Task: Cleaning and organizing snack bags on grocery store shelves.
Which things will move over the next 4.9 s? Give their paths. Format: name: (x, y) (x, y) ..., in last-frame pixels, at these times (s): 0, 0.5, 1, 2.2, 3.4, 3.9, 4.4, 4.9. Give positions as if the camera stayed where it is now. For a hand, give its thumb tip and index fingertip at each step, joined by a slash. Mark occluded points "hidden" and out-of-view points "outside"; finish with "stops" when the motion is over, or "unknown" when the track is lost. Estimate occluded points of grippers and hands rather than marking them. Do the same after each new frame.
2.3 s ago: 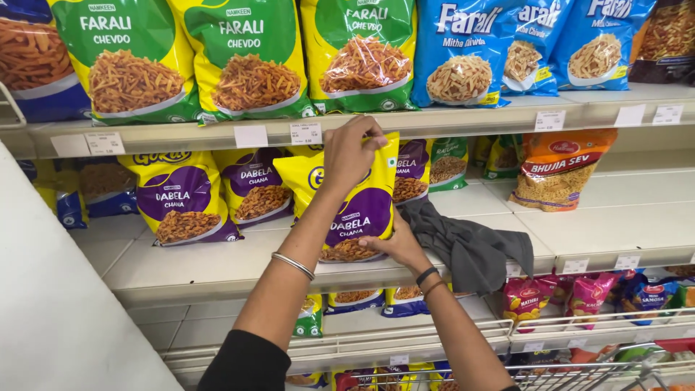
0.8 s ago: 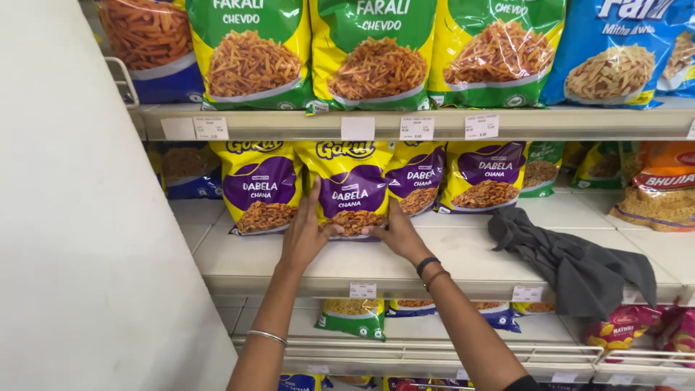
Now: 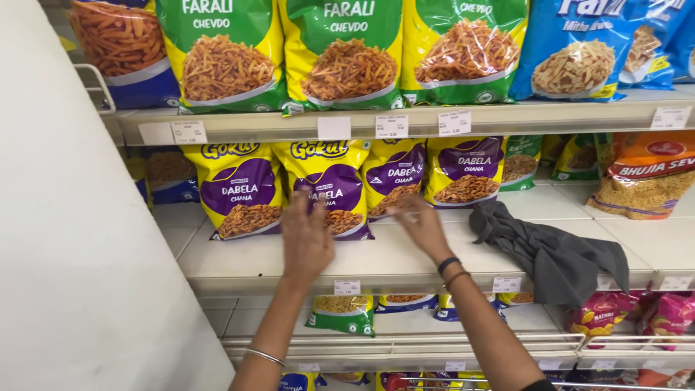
yellow and purple Dabela Chana bag: (239, 190) (239, 190) (239, 190) (239, 190) (235, 188) (235, 194) (232, 195) (225, 197)
left hand: (326, 227)/(313, 192) (396, 220)/(367, 187) (383, 220)/(353, 183) (394, 217)/(371, 177) (292, 211)/(230, 189) (284, 220)/(214, 194) (271, 228)/(199, 198) (282, 218)/(202, 198)
right hand: (387, 221)/(393, 205) (409, 203)/(423, 179) (427, 200)/(419, 192) (413, 210)/(427, 184) (329, 234)/(372, 183) (330, 232)/(371, 189) (332, 231)/(371, 193) (336, 231)/(376, 199)

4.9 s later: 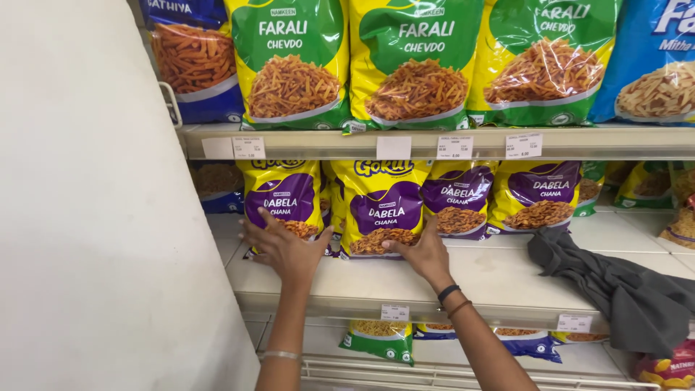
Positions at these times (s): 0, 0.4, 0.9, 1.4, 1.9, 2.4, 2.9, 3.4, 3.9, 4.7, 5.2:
yellow and purple Dabela Chana bag: (381, 209) (382, 207) (395, 218) (389, 209) (386, 205) (383, 202) (390, 194) stops
yellow and purple Dabela Chana bag: (282, 206) (284, 205) (278, 216) (279, 207) (290, 206) (291, 200) (295, 192) stops
left hand: (330, 229)/(258, 207) (322, 234)/(257, 212) (315, 255)/(246, 234) (314, 244)/(250, 223) (322, 240)/(263, 217) (327, 237)/(268, 209) (404, 319)/(398, 297) outside outside outside outside
right hand: (383, 246)/(424, 215) (384, 246)/(424, 218) (399, 263)/(436, 231) (392, 252)/(428, 225) (393, 242)/(426, 217) (391, 237)/(419, 215) (445, 296)/(453, 266) outside outside outside outside

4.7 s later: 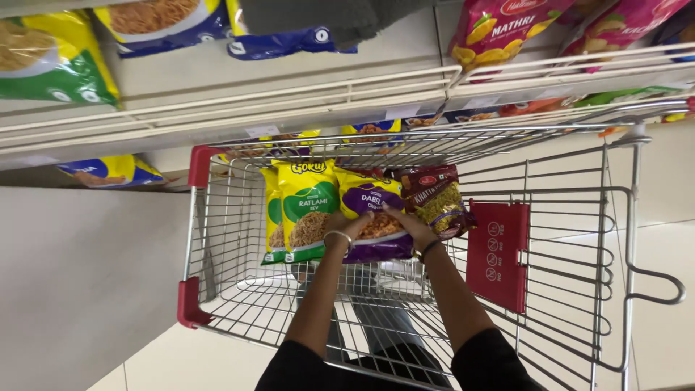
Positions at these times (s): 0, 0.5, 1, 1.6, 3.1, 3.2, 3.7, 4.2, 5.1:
yellow and purple Dabela Chana bag: (375, 215) (334, 258) outside hidden hidden hidden hidden hidden hidden
dark grey cloth: (320, 20) (320, 20) (320, 20) outside outside outside hidden hidden hidden
left hand: (373, 215)/(360, 214) (325, 296)/(302, 253) outside unknown
right hand: (383, 211)/(385, 215) (361, 273)/(363, 245) (112, 246)/(128, 129) outside outside unknown

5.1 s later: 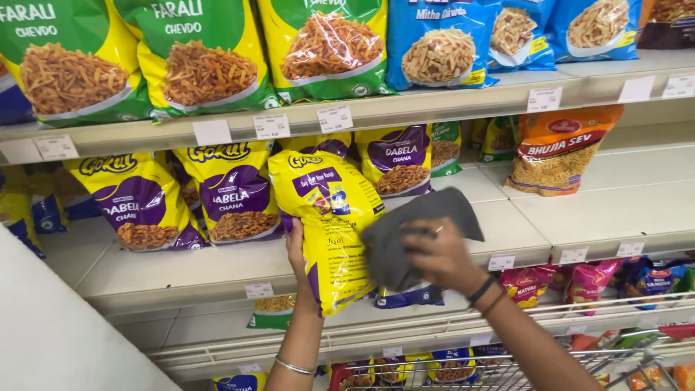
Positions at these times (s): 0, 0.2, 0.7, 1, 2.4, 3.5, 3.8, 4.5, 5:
yellow and purple Dabela Chana bag: (331, 226) (337, 216) (352, 199) (355, 196) (348, 183) (338, 184) (343, 180) (341, 170) (341, 170)
dark grey cloth: (418, 234) (485, 205) (488, 217) (488, 217) (488, 217) (488, 217) (488, 217) (491, 215) (526, 207)
left hand: (293, 220)/(312, 206) (302, 215)/(301, 196) (391, 221)/(365, 202) (309, 166)/(301, 158) (339, 223)/(296, 180) (340, 227)/(326, 180) (348, 231)/(334, 183) (368, 239)/(360, 202) (467, 251)/(461, 219)
right hand: (417, 263)/(412, 258) (460, 210)/(445, 199) (402, 167)/(395, 151) (409, 148)/(401, 142) (380, 188)/(383, 170) (356, 215)/(366, 182) (356, 222)/(394, 167) (407, 220)/(412, 191) (489, 222)/(482, 195)

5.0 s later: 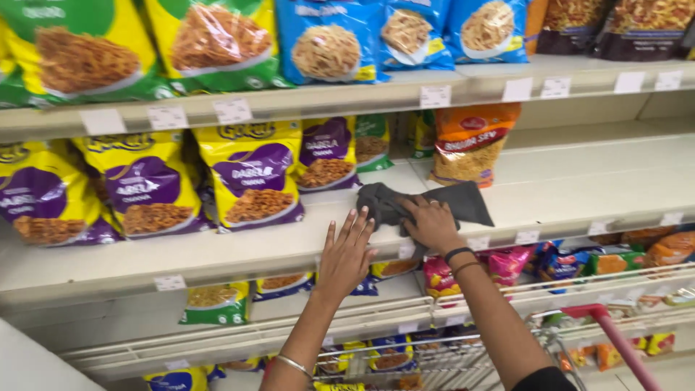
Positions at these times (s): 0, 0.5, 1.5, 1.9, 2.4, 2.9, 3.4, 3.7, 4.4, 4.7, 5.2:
dark grey cloth: (426, 209) (526, 206) hidden hidden hidden (527, 199) (539, 209) (525, 206) (415, 233) (411, 203) (439, 228)
yellow and green Ratlami Sev bag: hidden outside outside outside outside (399, 348) (407, 202) (389, 178) (379, 174) (378, 182) (383, 183)
left hand: (376, 250)/(371, 220) (420, 251)/(413, 219) outside outside outside (398, 375)/(370, 347) (394, 230)/(374, 204) (379, 207)/(362, 184) (353, 197)/(352, 180) (358, 202)/(359, 186) (358, 205)/(357, 191)
right hand: (405, 223)/(399, 198) (497, 217)/(491, 193) outside outside outside (417, 365)/(422, 328) (480, 198)/(478, 191) (482, 219)/(482, 192) (401, 266)/(389, 256) (411, 199)/(406, 187) (443, 234)/(437, 223)

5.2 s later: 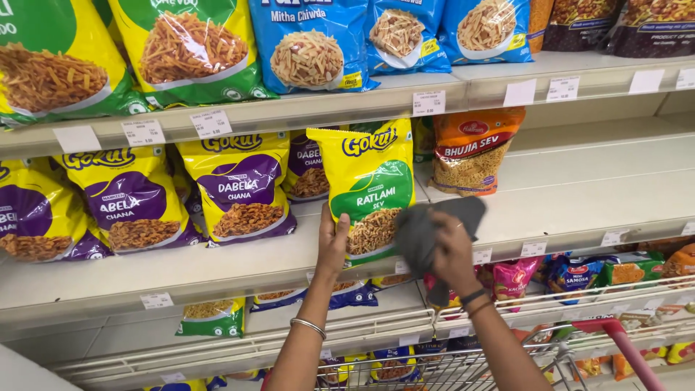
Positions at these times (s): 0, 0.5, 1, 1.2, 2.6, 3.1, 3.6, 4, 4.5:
dark grey cloth: (434, 234) (444, 220) (393, 214) (407, 218) (540, 226) stops
yellow and green Ratlami Sev bag: (369, 191) (380, 204) (328, 213) (335, 231) (397, 192) (387, 170) (373, 161) (375, 161) (363, 166)
left hand: (345, 214)/(346, 198) (362, 230)/(340, 210) (335, 210)/(332, 192) (330, 206)/(328, 191) (394, 238)/(352, 199) (381, 214)/(345, 172) (368, 196)/(336, 154) (365, 204)/(337, 163) (383, 350)/(380, 343)
right hand: (437, 241)/(431, 229) (442, 212)/(438, 200) (364, 213)/(384, 178) (372, 209)/(381, 190) (412, 243)/(417, 206) (400, 202)/(414, 178) (390, 201)/(408, 159) (391, 199)/(411, 166) (392, 331)/(390, 306)

